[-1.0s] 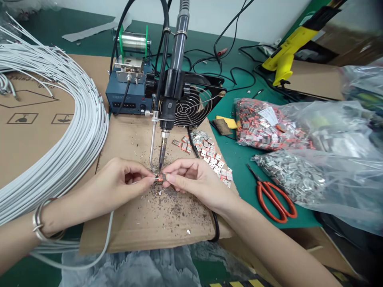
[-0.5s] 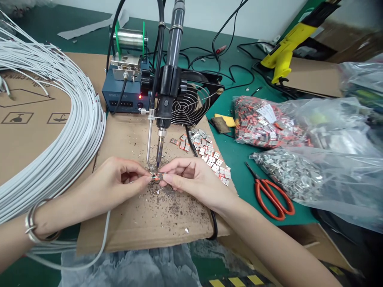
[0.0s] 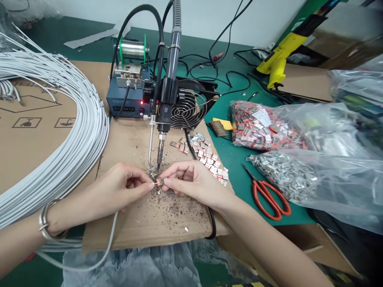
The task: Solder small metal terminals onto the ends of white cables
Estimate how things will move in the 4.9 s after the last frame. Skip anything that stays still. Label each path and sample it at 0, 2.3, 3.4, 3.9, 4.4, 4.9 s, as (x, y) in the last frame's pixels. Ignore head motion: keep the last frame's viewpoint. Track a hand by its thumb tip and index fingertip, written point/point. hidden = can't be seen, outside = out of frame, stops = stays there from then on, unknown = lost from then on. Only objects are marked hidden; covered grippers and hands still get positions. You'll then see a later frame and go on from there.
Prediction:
right hand: (161, 186)/(160, 183) outside outside outside outside outside

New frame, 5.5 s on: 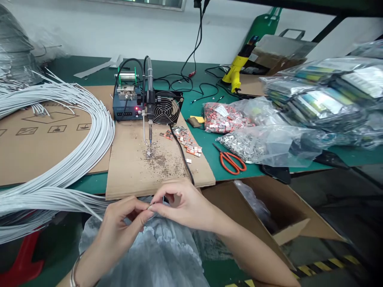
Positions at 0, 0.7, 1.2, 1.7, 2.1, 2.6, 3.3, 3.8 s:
white cable: (145, 213) (144, 215) (147, 216) (149, 205) (150, 200) (139, 190) (125, 177) (126, 175)
metal USB connector with orange insert: (189, 160) (189, 160) (189, 160) (189, 160) (189, 160) (187, 159) (171, 151) (156, 149)
left hand: (150, 211)/(151, 218) (148, 211)/(147, 226) (152, 215)/(150, 229) (153, 204)/(157, 206) (153, 201)/(152, 206) unknown
right hand: (151, 206)/(153, 208) (150, 209)/(149, 205) (149, 217)/(157, 217) (152, 199)/(154, 201) (151, 198)/(156, 201) (190, 160)/(191, 161) (172, 150)/(170, 151) (154, 149)/(155, 149)

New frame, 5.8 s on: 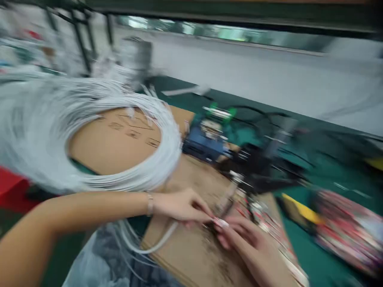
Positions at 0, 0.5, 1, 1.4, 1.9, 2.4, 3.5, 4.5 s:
white cable: (166, 238) (177, 234) (183, 235) (184, 235) (182, 235) (177, 233) (182, 233) (182, 235)
metal USB connector with orange insert: (220, 223) (238, 224) (240, 224) (241, 224) (239, 223) (240, 225) stops
left hand: (220, 229)/(217, 234) (220, 221)/(213, 223) (222, 220)/(217, 225) (222, 222)/(217, 226) (221, 222)/(217, 227) (221, 222)/(217, 226) (224, 223)/(217, 229) (225, 222)/(219, 231)
right hand: (219, 226)/(220, 227) (229, 225)/(228, 221) (233, 224)/(230, 221) (233, 225)/(230, 222) (231, 224)/(228, 221) (231, 226)/(228, 222) stops

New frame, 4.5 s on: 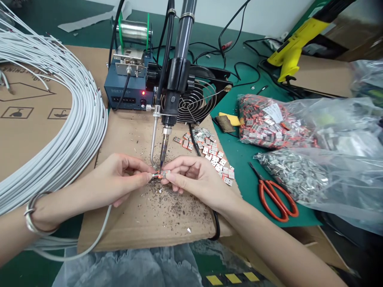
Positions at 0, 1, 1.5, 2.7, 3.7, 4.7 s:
white cable: (104, 226) (105, 227) (104, 227) (107, 228) (131, 242) (104, 229)
metal USB connector with orange insert: (165, 175) (163, 176) (165, 177) (164, 179) (168, 195) (164, 175)
left hand: (156, 175)/(157, 185) (155, 177)/(149, 185) (156, 177)/(151, 183) (158, 182)/(153, 188) (161, 221)/(155, 220) (156, 177)/(151, 186)
right hand: (162, 176)/(163, 174) (162, 181)/(162, 174) (164, 180)/(163, 176) (162, 184)/(163, 178) (169, 196)/(165, 192) (162, 176)/(165, 174)

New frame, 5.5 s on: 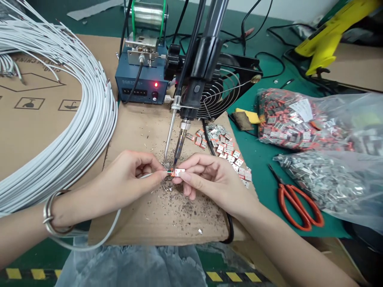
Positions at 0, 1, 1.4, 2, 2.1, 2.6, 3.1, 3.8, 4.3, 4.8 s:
white cable: (113, 226) (115, 223) (115, 223) (115, 223) (115, 223) (114, 223) (114, 224) (113, 224) (115, 226) (109, 274)
metal USB connector with orange insert: (178, 172) (178, 172) (178, 172) (177, 172) (177, 171) (178, 171) (179, 171) (177, 170) (177, 174) (196, 220)
left hand: (169, 174)/(166, 183) (167, 174)/(164, 184) (167, 175)/(166, 183) (165, 174)/(163, 184) (165, 174)/(162, 183) (166, 174)/(164, 183) (165, 175)/(163, 185) (164, 175)/(162, 184) (165, 178)/(164, 187) (176, 222)/(168, 229)
right hand: (178, 174)/(178, 172) (178, 173)/(178, 171) (179, 173)/(178, 170) (177, 172)/(176, 171) (177, 171)/(176, 170) (177, 170)/(176, 169) (178, 170)/(177, 169) (176, 170)/(176, 169) (177, 175)/(177, 172) (200, 228)/(196, 219)

